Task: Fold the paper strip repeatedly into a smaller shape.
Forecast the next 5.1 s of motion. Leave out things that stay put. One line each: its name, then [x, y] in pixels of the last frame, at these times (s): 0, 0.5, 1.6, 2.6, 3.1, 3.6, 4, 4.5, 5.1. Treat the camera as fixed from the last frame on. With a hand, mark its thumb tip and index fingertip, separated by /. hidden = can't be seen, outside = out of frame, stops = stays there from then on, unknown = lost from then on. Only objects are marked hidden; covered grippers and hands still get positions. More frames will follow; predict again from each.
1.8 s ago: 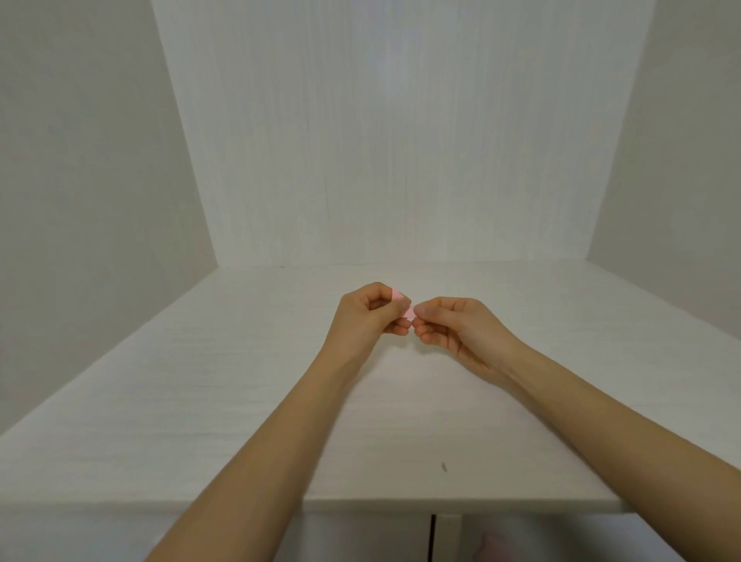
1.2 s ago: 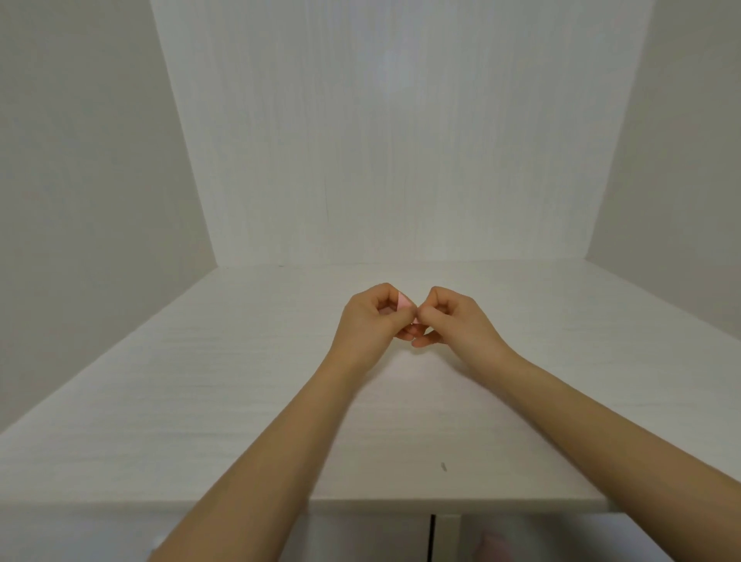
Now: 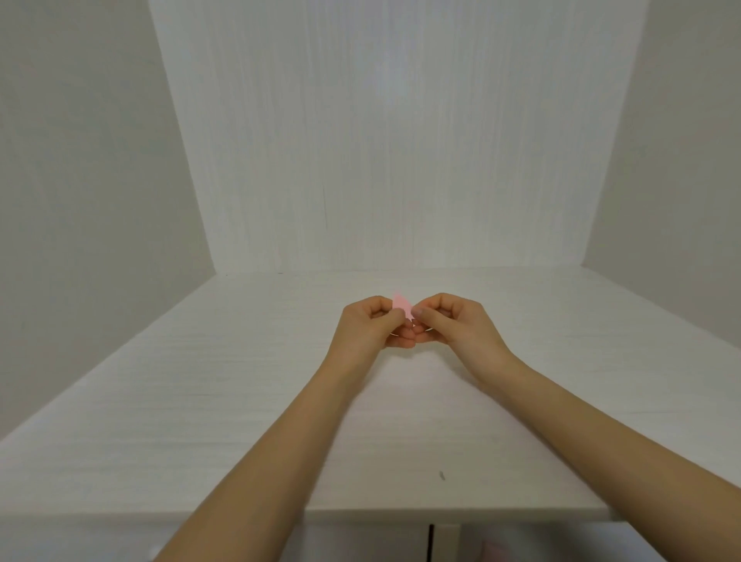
pink folded paper strip: [403, 307] [401, 306] [404, 311] [416, 313] [419, 310] [403, 307] [405, 304] [411, 300] [406, 312]
left hand: [397, 319]/[407, 322] [406, 310]/[405, 317] [392, 314]/[396, 320] [405, 309]/[407, 311] [406, 317]/[408, 314] [395, 305]/[396, 304] [399, 303]/[402, 314] [409, 309]/[409, 289] [400, 317]/[403, 317]
right hand: [416, 311]/[411, 318] [413, 311]/[411, 320] [408, 318]/[402, 296] [423, 297]/[418, 310] [420, 307]/[418, 308] [413, 315]/[405, 316] [413, 317]/[410, 325] [420, 305]/[415, 294] [419, 310]/[415, 312]

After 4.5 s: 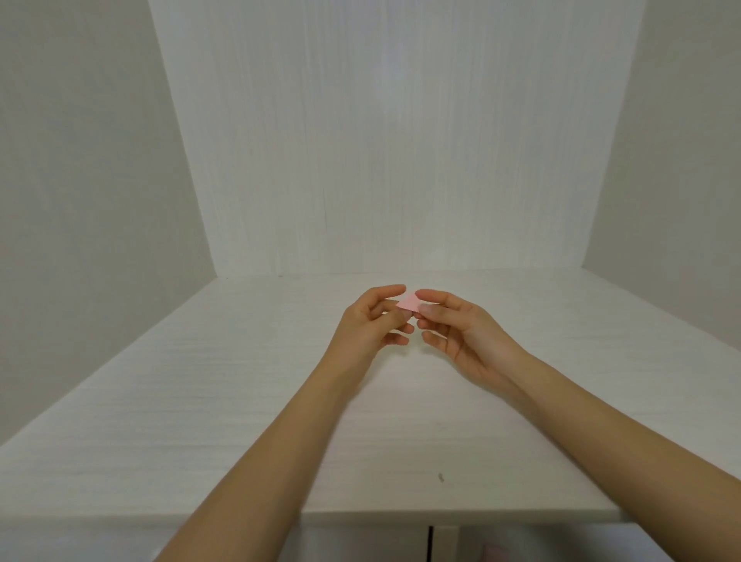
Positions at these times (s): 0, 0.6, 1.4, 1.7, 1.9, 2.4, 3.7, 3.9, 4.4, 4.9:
pink folded paper strip: [410, 302] [406, 314] [413, 316] [415, 319] [415, 321] [412, 327] [414, 321] [414, 324] [415, 319] [417, 316]
left hand: [408, 311]/[409, 291] [399, 320]/[403, 319] [410, 311]/[417, 305] [410, 312]/[420, 309] [411, 313]/[420, 311] [404, 317]/[411, 317] [406, 314]/[405, 321] [406, 314]/[407, 324] [391, 323]/[418, 320] [402, 317]/[410, 319]
right hand: [420, 308]/[415, 296] [418, 312]/[414, 315] [421, 310]/[419, 315] [422, 308]/[421, 315] [424, 309]/[420, 316] [421, 308]/[416, 318] [416, 311]/[410, 315] [415, 313]/[409, 318] [420, 310]/[414, 314] [423, 301]/[413, 313]

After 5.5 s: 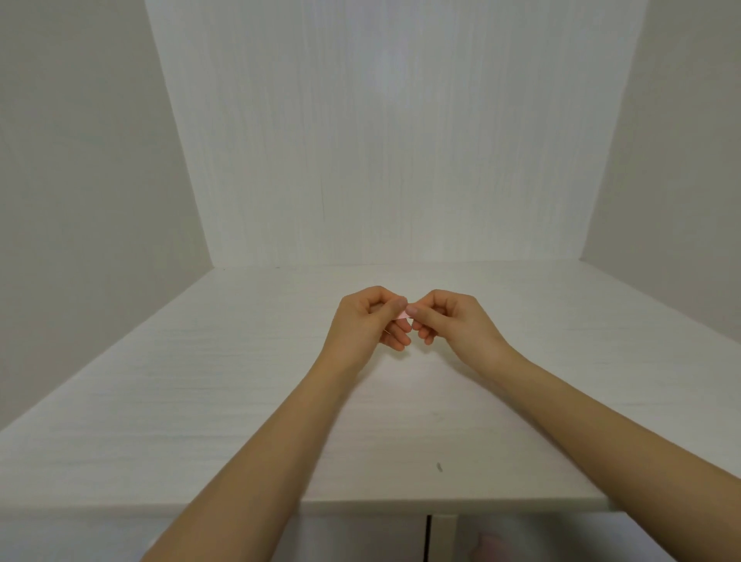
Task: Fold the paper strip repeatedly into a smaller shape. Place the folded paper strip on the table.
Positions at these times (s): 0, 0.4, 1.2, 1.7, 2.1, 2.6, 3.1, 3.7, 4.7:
pink folded paper strip: [406, 312] [408, 311] [408, 299] [415, 302] [411, 303] [414, 298] [419, 311] stops
left hand: [402, 302]/[407, 315] [401, 301]/[404, 313] [394, 301]/[399, 309] [404, 295]/[413, 311] [397, 303]/[404, 312] [392, 297]/[400, 306] [407, 316]/[417, 297] [410, 315]/[412, 312] [417, 323]/[416, 317]
right hand: [408, 306]/[411, 320] [411, 306]/[413, 319] [410, 306]/[406, 292] [412, 307]/[404, 298] [409, 301]/[402, 300] [421, 295]/[406, 292] [417, 310]/[409, 309] [416, 309]/[402, 306] [416, 319]/[404, 297]

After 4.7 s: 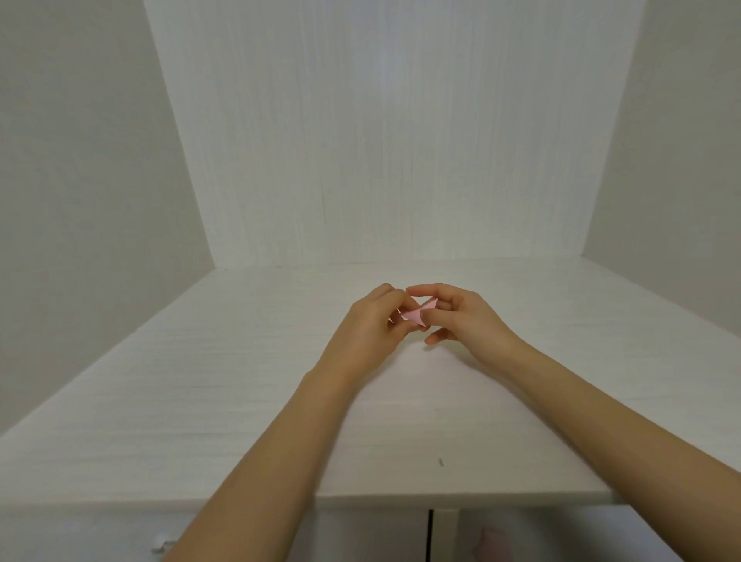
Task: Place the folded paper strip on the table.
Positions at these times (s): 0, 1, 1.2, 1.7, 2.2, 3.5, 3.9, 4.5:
left hand: [418, 321]/[417, 315] [409, 321]/[411, 321] [410, 323]/[413, 322] [411, 324]/[412, 326] [411, 319]/[414, 318] [419, 307]/[411, 311] [421, 313]/[409, 319] [401, 314]/[406, 321]
right hand: [417, 317]/[405, 294] [418, 299]/[404, 313] [416, 315]/[408, 313] [418, 323]/[409, 316] [421, 308]/[412, 303] [416, 306]/[406, 312] [417, 314]/[414, 319] [413, 304]/[406, 310]

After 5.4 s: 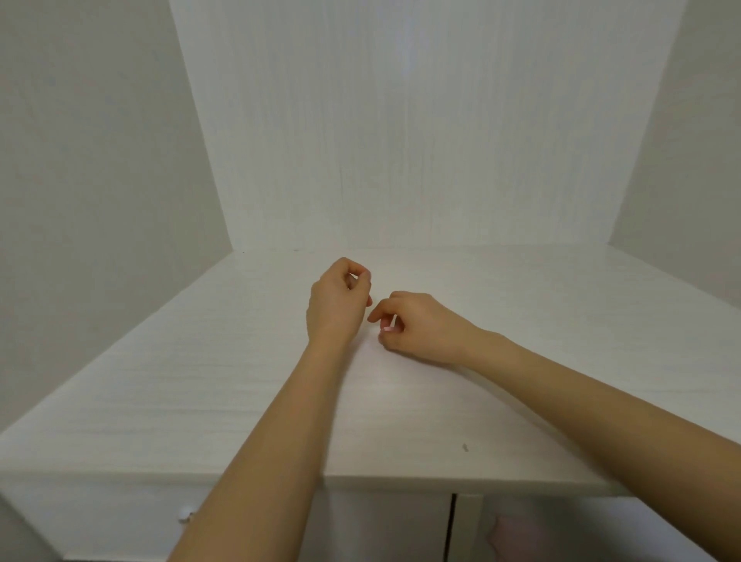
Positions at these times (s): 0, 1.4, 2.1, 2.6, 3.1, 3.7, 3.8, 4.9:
pink folded paper strip: [388, 328] [419, 284] [422, 284] [424, 280] [429, 280] [428, 281] [429, 278] [421, 272]
left hand: [364, 274]/[370, 278] [408, 283]/[418, 270] [417, 285]/[421, 281] [413, 287]/[426, 269] [417, 283]/[430, 269] [416, 283]/[427, 270] [417, 280]/[429, 268] [409, 276]/[416, 261]
right hand: [382, 328]/[369, 318] [431, 280]/[422, 277] [426, 282]/[421, 288] [432, 275]/[419, 278] [435, 275]/[428, 277] [434, 277]/[422, 278] [434, 273]/[425, 275] [433, 275]/[427, 281]

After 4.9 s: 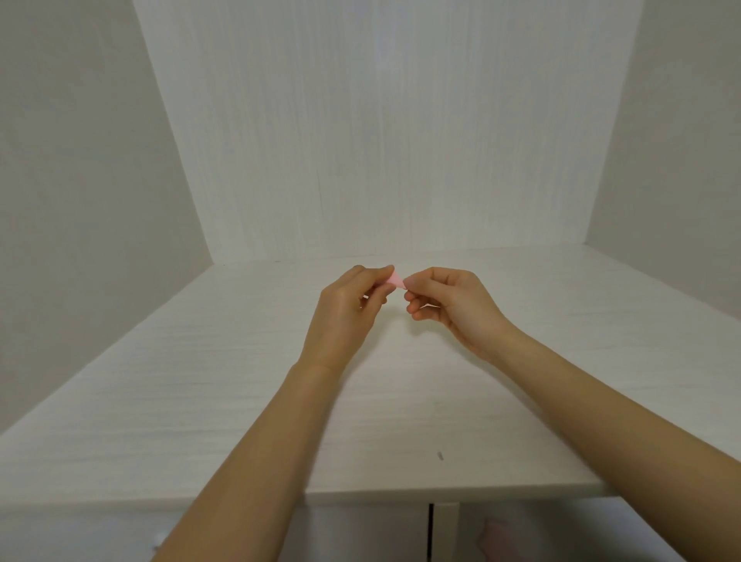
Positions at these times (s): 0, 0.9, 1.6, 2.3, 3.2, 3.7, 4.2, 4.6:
pink folded paper strip: [396, 280] [392, 273] [399, 288] [393, 289] [397, 294] [394, 296] [401, 291] [397, 288]
left hand: [384, 285]/[391, 270] [385, 277]/[390, 262] [390, 290]/[396, 277] [390, 290]/[394, 282] [390, 285]/[393, 295] [392, 284]/[393, 297] [396, 290]/[399, 304] [390, 286]/[393, 299]
right hand: [408, 283]/[402, 289] [411, 270]/[397, 283] [409, 289]/[407, 299] [407, 289]/[406, 300] [399, 291]/[402, 300] [397, 297]/[403, 303] [402, 284]/[401, 295] [398, 288]/[404, 301]

